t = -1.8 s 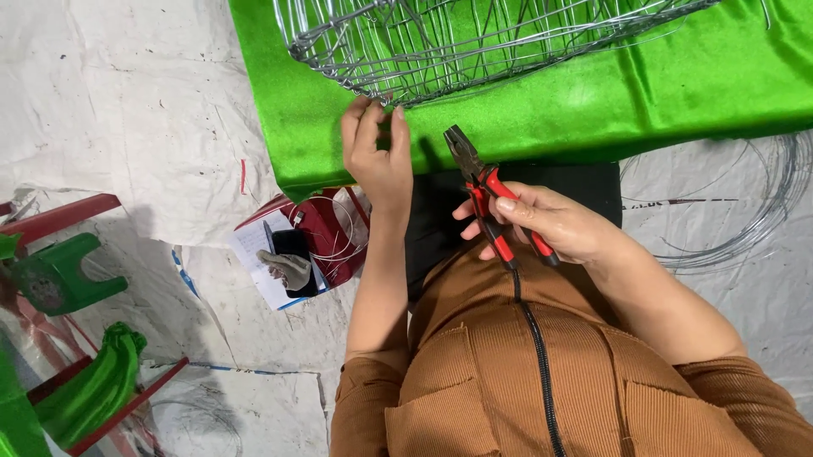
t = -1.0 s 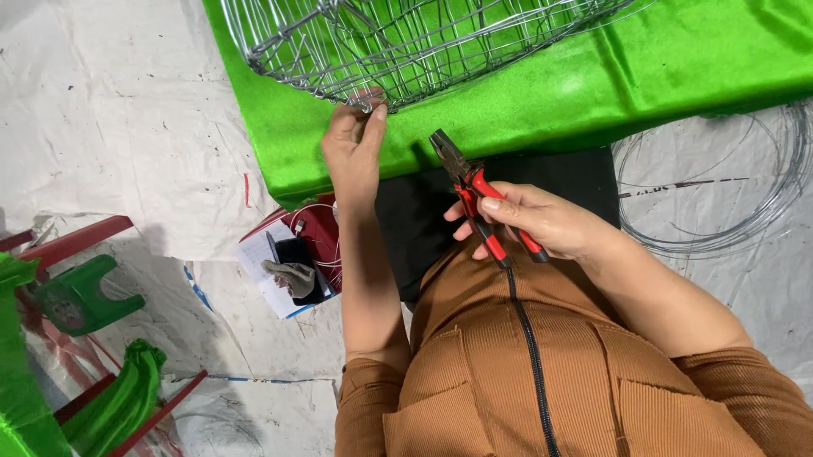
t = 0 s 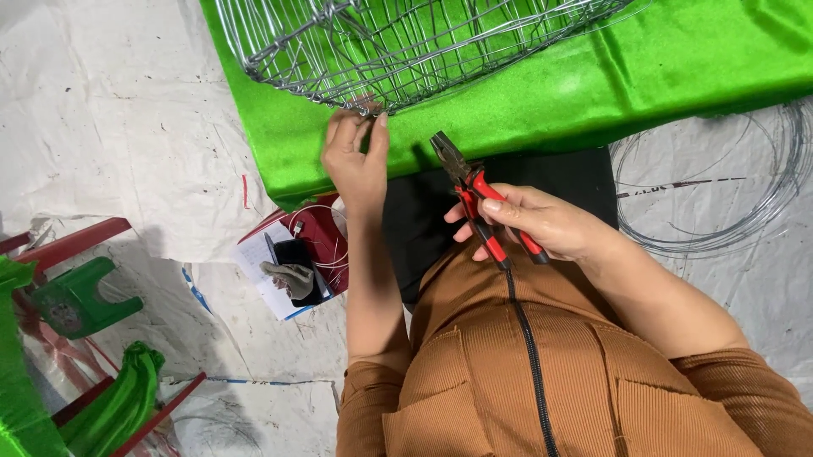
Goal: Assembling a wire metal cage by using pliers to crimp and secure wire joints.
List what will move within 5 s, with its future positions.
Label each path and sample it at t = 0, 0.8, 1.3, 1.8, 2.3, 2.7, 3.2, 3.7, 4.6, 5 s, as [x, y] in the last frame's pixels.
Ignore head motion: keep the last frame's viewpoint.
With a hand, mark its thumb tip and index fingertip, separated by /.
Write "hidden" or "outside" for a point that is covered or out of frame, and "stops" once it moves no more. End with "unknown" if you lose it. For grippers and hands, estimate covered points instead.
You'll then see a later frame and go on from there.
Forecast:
red and black pliers: [467, 184] [428, 164] [423, 151] [424, 147] [420, 147] [421, 146] [417, 147] [421, 146] [427, 149] [428, 149]
wire metal cage: [404, 42] [407, 43] [420, 40] [429, 38] stops
left hand: [381, 120]/[375, 114] [378, 119]/[373, 111] [381, 120]/[372, 115] [391, 118]/[366, 105] [392, 128]/[378, 114] [393, 127]/[382, 117] [389, 114]/[383, 115] [381, 111]/[384, 116] [369, 126]/[354, 108] [377, 119]/[361, 111]
right hand: [483, 200]/[489, 227] [439, 179]/[436, 202] [426, 166]/[425, 184] [421, 170]/[439, 188] [420, 165]/[436, 191] [419, 164]/[432, 191] [409, 174]/[418, 189] [415, 161]/[424, 184] [423, 173]/[447, 183] [426, 171]/[442, 189]

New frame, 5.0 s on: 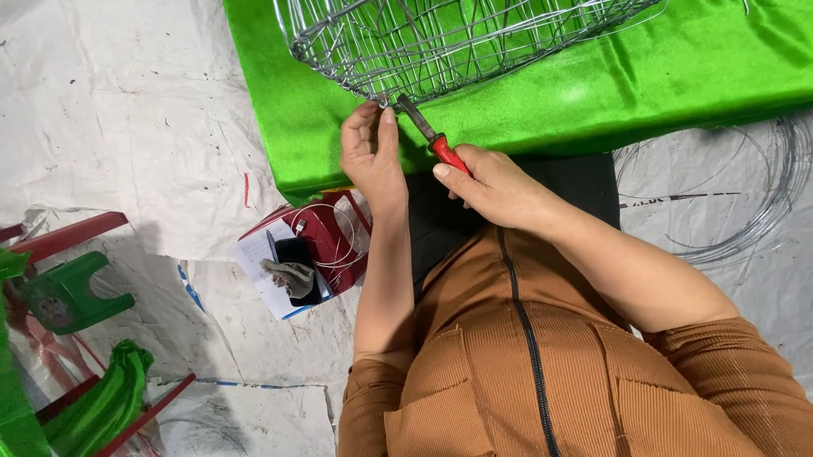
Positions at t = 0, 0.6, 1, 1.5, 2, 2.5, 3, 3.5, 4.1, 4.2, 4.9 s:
wire metal cage: [447, 37] [447, 36] [445, 37] [443, 36] [440, 36] [438, 37] [436, 37] [437, 36] [436, 35] [434, 36] [430, 41]
left hand: [390, 115]/[374, 106] [391, 115]/[379, 112] [392, 115]/[381, 111] [396, 118]/[376, 113] [390, 111]/[386, 90] [385, 109]/[386, 93] [385, 111]/[389, 96] [385, 108]/[391, 99] [383, 109]/[391, 103] [384, 108]/[390, 102] [380, 132]/[383, 115]

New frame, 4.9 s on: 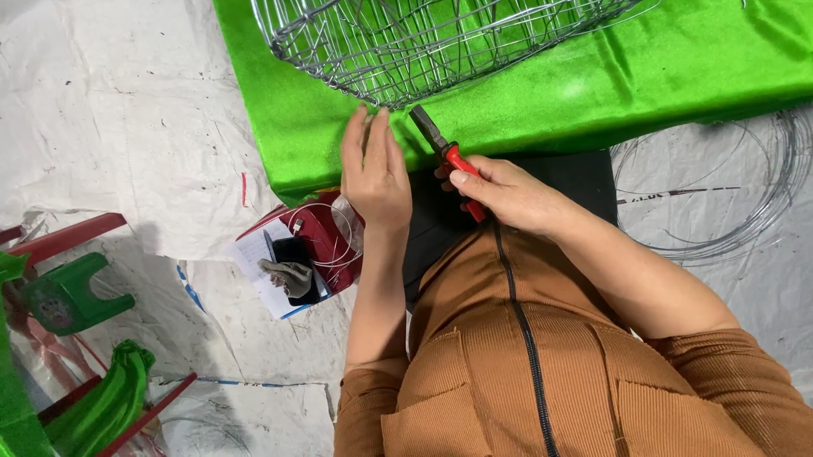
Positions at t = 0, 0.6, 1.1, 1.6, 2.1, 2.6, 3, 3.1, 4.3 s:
red and black pliers: [450, 155] [446, 151] [438, 153] [436, 152] [445, 151] [452, 155] [459, 168] [458, 169] [450, 178]
wire metal cage: [432, 37] [435, 41] [435, 39] [438, 35] [436, 34] [422, 32] [410, 32] stops
left hand: [381, 129]/[384, 112] [390, 113]/[375, 104] [387, 110]/[380, 107] [387, 110]/[382, 106] [397, 109]/[380, 105] [397, 103]/[388, 113] [357, 100]/[359, 97] [355, 97]/[355, 91] [338, 94]/[328, 77]
right hand: [449, 170]/[457, 194] [451, 161]/[460, 190] [443, 168]/[452, 188] [438, 163]/[446, 187] [449, 154]/[452, 184] [457, 164]/[464, 192] [466, 178]/[475, 207] [465, 178]/[474, 208] [460, 195]/[436, 194]

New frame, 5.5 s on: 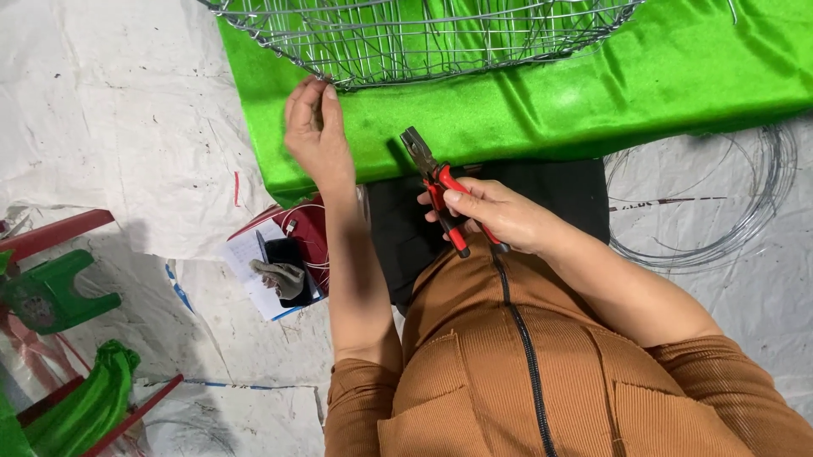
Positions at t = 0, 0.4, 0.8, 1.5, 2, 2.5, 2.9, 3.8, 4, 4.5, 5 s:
red and black pliers: [436, 179] [436, 178] [436, 179] [449, 155] [458, 139] [464, 135] [478, 127] [477, 130] [474, 136] [477, 162] [479, 154]
wire metal cage: [413, 33] [409, 33] [410, 36] [407, 40] [401, 38] [407, 36] [408, 40] [407, 46] [404, 48] [409, 45] [423, 40]
left hand: [329, 93]/[325, 80] [336, 94]/[328, 82] [335, 95]/[327, 83] [360, 96]/[312, 74] [358, 91]/[304, 61] [367, 99]/[323, 73] [382, 116]/[344, 90] [384, 124]/[360, 105] [383, 124]/[358, 103] [389, 121]/[351, 95] [392, 112]/[351, 82]
right hand: [447, 195]/[423, 196] [445, 196]/[423, 195] [446, 196]/[424, 195] [457, 171]/[431, 174] [467, 153]/[437, 158] [478, 148]/[442, 150] [490, 138]/[494, 171] [491, 133]/[493, 166] [492, 143]/[499, 178] [502, 169]/[509, 206] [512, 161]/[450, 176]

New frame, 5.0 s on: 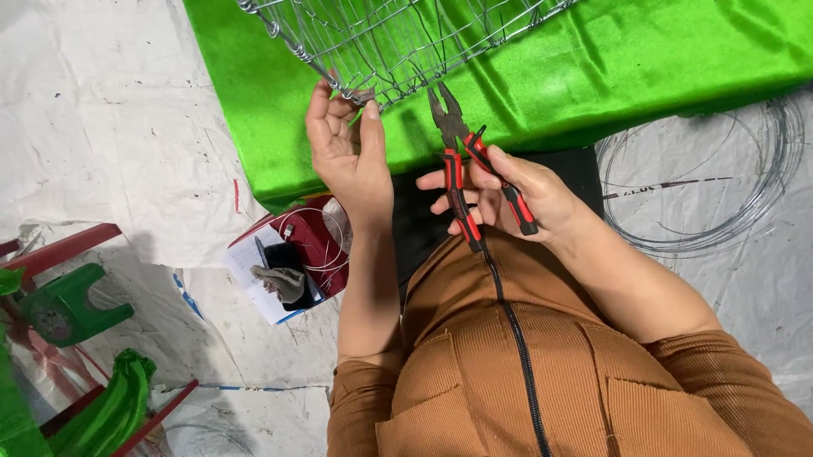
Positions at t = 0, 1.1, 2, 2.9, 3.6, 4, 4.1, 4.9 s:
red and black pliers: [460, 146] [449, 150] [443, 163] [444, 154] [441, 150] stops
left hand: [369, 109]/[325, 81] [376, 118]/[349, 98] [376, 123]/[344, 98] [379, 123]/[349, 101] stops
right hand: [492, 152]/[433, 170] [479, 148]/[432, 184] [463, 166]/[461, 206] [472, 155]/[447, 193] [473, 150]/[451, 188] [464, 139]/[453, 183] [464, 137]/[454, 182] [464, 142]/[471, 182]

